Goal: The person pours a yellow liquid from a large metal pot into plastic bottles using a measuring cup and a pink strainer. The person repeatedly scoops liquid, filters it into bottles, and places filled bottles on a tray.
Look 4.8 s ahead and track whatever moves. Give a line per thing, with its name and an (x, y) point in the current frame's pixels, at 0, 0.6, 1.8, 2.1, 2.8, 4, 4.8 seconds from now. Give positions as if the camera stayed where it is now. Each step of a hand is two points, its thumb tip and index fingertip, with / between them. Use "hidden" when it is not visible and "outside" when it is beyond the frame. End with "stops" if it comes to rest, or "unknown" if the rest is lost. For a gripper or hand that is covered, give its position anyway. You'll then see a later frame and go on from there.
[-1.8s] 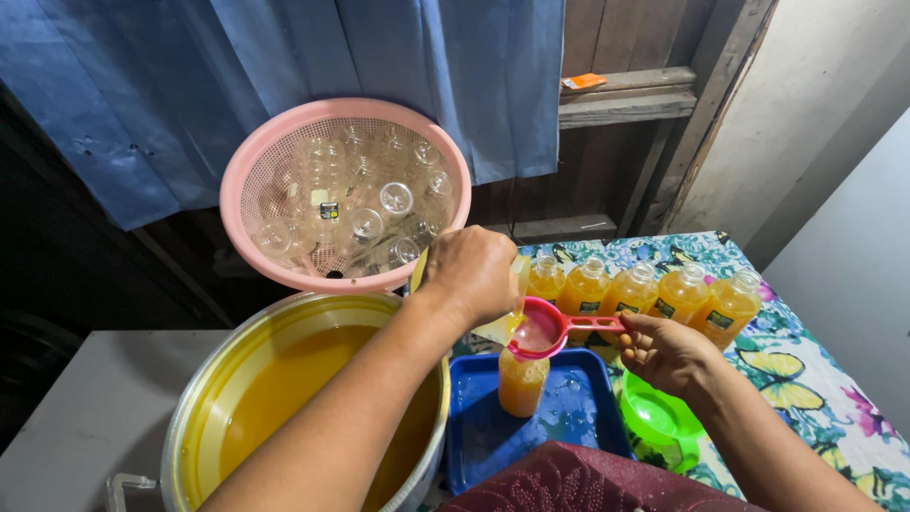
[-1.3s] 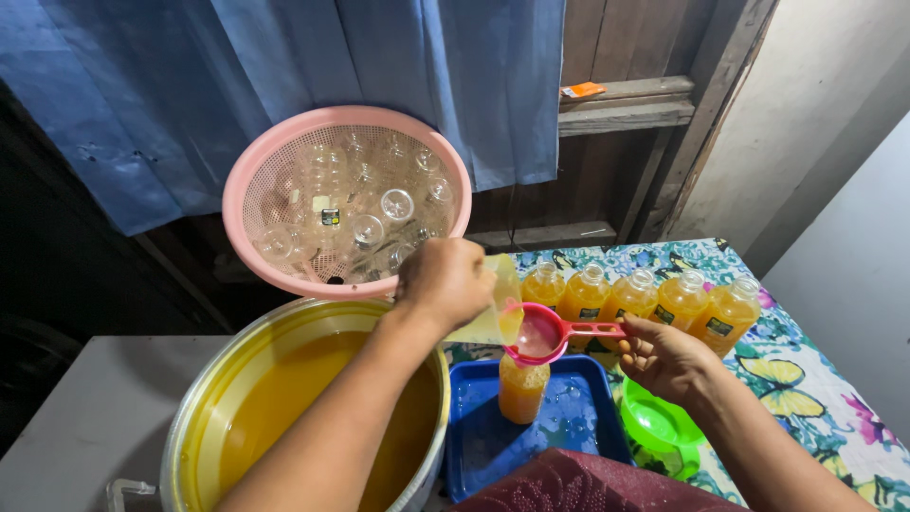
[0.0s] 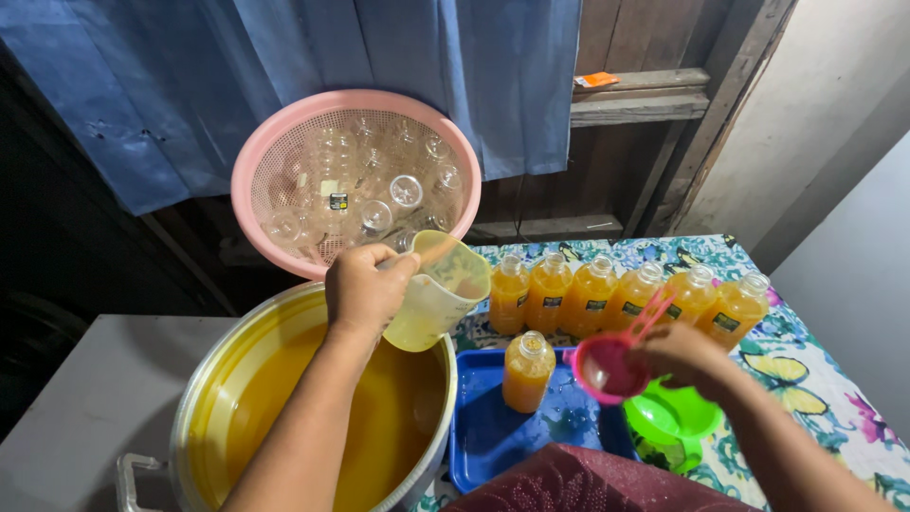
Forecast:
translucent yellowish measuring cup: (437, 292) (437, 295) (445, 259) (440, 252) (435, 249) (316, 303) (311, 297)
small pink strainer with handle: (614, 361) (557, 403) stops
bright pink funnel: (603, 381) (560, 426) stops
plastic bottle of orange juice: (526, 374) (526, 374) (536, 228) (532, 190) (500, 250) (493, 248) (493, 248)
empty clear plastic bottle: hidden hidden hidden hidden hidden (380, 249) (393, 220)
left hand: (415, 256)/(404, 272) (415, 262)/(403, 273) (421, 228)/(408, 243) (417, 221)/(406, 237) (410, 224)/(403, 243) (281, 281)/(278, 295) (277, 274)/(276, 288)
right hand: (632, 353)/(630, 356) (582, 377)/(594, 376) (540, 188)/(549, 180) (534, 163)/(546, 155) (497, 242)/(505, 232) (386, 270)/(398, 232) (433, 189)/(426, 197)

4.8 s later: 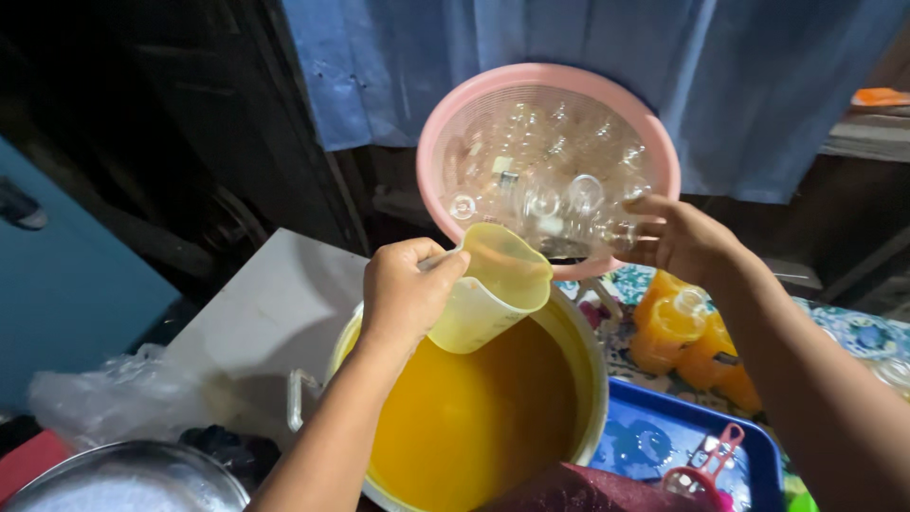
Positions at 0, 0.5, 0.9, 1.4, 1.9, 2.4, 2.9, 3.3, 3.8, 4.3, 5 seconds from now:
translucent yellowish measuring cup: (488, 289) (556, 306) (575, 321) (574, 328) (577, 328) (579, 328) (586, 330) (587, 328) (588, 325) (580, 324) (550, 325)
small pink strainer with handle: (697, 482) (697, 482) (697, 482) (697, 482) (671, 477) (673, 478) (672, 491) (695, 502) stops
empty clear plastic bottle: (586, 228) (703, 326) (699, 367) (674, 420) (654, 418) (654, 418) (654, 418) (649, 406) (648, 422) (624, 415) (618, 393)
left hand: (464, 256)/(456, 268) (535, 270)/(521, 280) (553, 281)/(543, 288) (554, 288)/(540, 301) (557, 287)/(546, 288) (560, 287)/(548, 291) (564, 289)/(552, 300) (568, 289)/(555, 293) (569, 286)/(554, 293) (560, 288)/(546, 293) (530, 291)/(515, 300)
right hand: (633, 201)/(615, 205) (732, 323)/(652, 269) (672, 378)/(690, 335) (651, 446)/(688, 398) (674, 484)/(674, 449) (688, 465)/(695, 465) (677, 500)/(685, 457) (633, 418)/(655, 356) (638, 436)/(655, 367) (638, 437)/(666, 360) (607, 435)/(630, 383)

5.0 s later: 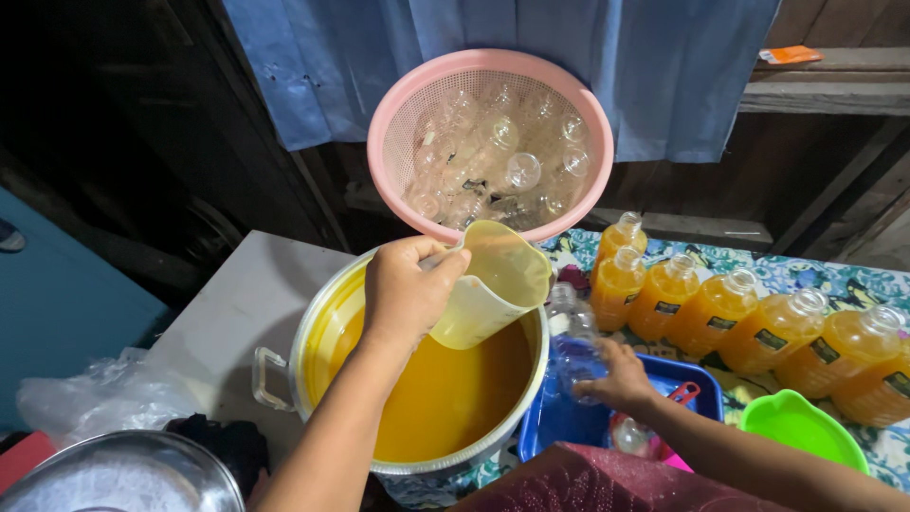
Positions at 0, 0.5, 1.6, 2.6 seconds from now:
translucent yellowish measuring cup: (489, 284) (492, 289) (502, 291) (511, 281)
small pink strainer with handle: (637, 431) (637, 431) (663, 446) (646, 302)
bright pink funnel: (673, 461) (673, 461) (677, 468) (636, 320)
empty clear plastic bottle: (576, 348) (605, 367) stops
left hand: (466, 255)/(457, 266) (468, 259)/(453, 277) (477, 261)/(463, 280) (487, 248)/(479, 254)
right hand: (578, 393)/(597, 343) (610, 402)/(622, 351) (673, 451)/(688, 447) (672, 282)/(653, 267)

